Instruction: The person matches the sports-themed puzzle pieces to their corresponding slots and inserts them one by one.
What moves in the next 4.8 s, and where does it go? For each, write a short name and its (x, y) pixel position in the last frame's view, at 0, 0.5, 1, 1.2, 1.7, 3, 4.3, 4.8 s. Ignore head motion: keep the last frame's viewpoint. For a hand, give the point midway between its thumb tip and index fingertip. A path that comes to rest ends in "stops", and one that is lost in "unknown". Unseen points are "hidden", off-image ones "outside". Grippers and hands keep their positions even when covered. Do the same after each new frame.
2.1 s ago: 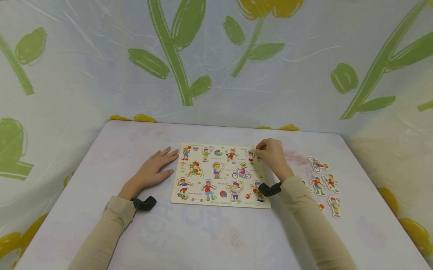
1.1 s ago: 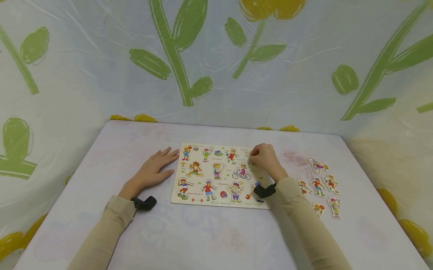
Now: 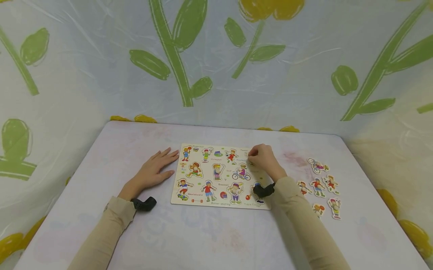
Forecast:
cyclist puzzle piece: (317, 166) (317, 166) (317, 166) (317, 166) hidden (316, 165) (288, 155) (275, 153)
right hand: (257, 157) (265, 155) (286, 156) (294, 157) (313, 158) (322, 164) (296, 154) (281, 152)

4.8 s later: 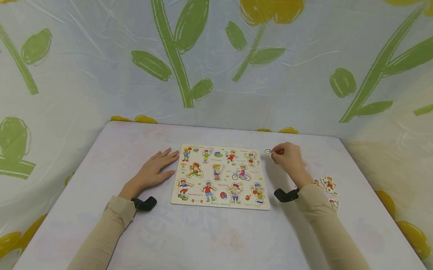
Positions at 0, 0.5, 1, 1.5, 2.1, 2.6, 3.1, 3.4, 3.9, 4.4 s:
cyclist puzzle piece: (274, 154) (260, 154) (248, 158) (237, 162) (230, 165) (233, 174) (240, 173) stops
right hand: (280, 153) (267, 153) (254, 157) (243, 162) (235, 165) (240, 173) (246, 174) (245, 173) (249, 172) (278, 170)

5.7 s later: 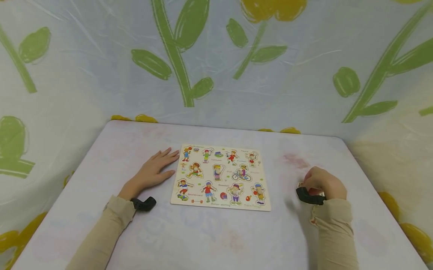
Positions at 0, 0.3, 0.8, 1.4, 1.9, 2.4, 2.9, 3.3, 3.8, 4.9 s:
skateboarder puzzle piece: (302, 187) (303, 187) (300, 182) (295, 172) (286, 167) (275, 165) (262, 164) (248, 164) (230, 168) (199, 185)
right hand: (312, 188) (313, 187) (312, 185) (301, 172) (291, 166) (281, 163) (269, 162) (255, 162) (238, 167) (207, 183)

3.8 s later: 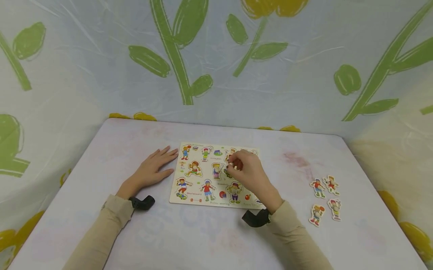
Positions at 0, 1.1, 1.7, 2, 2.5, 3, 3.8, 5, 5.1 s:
skateboarder puzzle piece: (229, 167) (198, 184) (185, 188) stops
right hand: (237, 165) (206, 183) (193, 185) (189, 187) (188, 187) (187, 187) (191, 183) (244, 181) (251, 181)

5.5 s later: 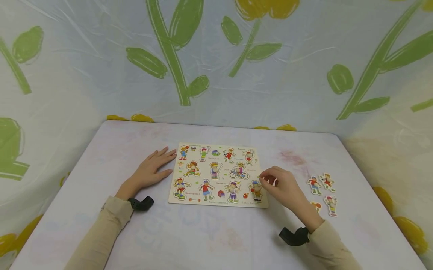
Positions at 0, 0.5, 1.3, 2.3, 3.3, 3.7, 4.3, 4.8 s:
basketball player puzzle piece: (316, 207) (316, 207) (313, 212) (310, 210) (294, 195) (286, 187) (273, 178) (262, 171)
right hand: (268, 180) (297, 187) (318, 212) (316, 213) (299, 195) (291, 187) (280, 180) (269, 171)

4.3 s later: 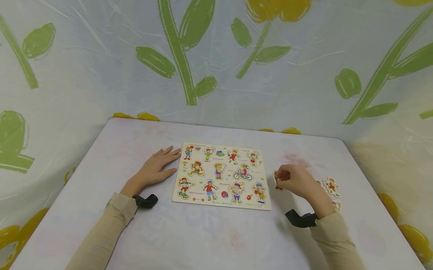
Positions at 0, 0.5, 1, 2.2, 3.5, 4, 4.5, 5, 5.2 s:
basketball player puzzle piece: (278, 181) (267, 173) (255, 166) (229, 154) (188, 151) stops
right hand: (284, 183) (274, 174) (263, 167) (235, 155) (194, 152) (194, 153) (196, 150) (210, 147) (220, 146)

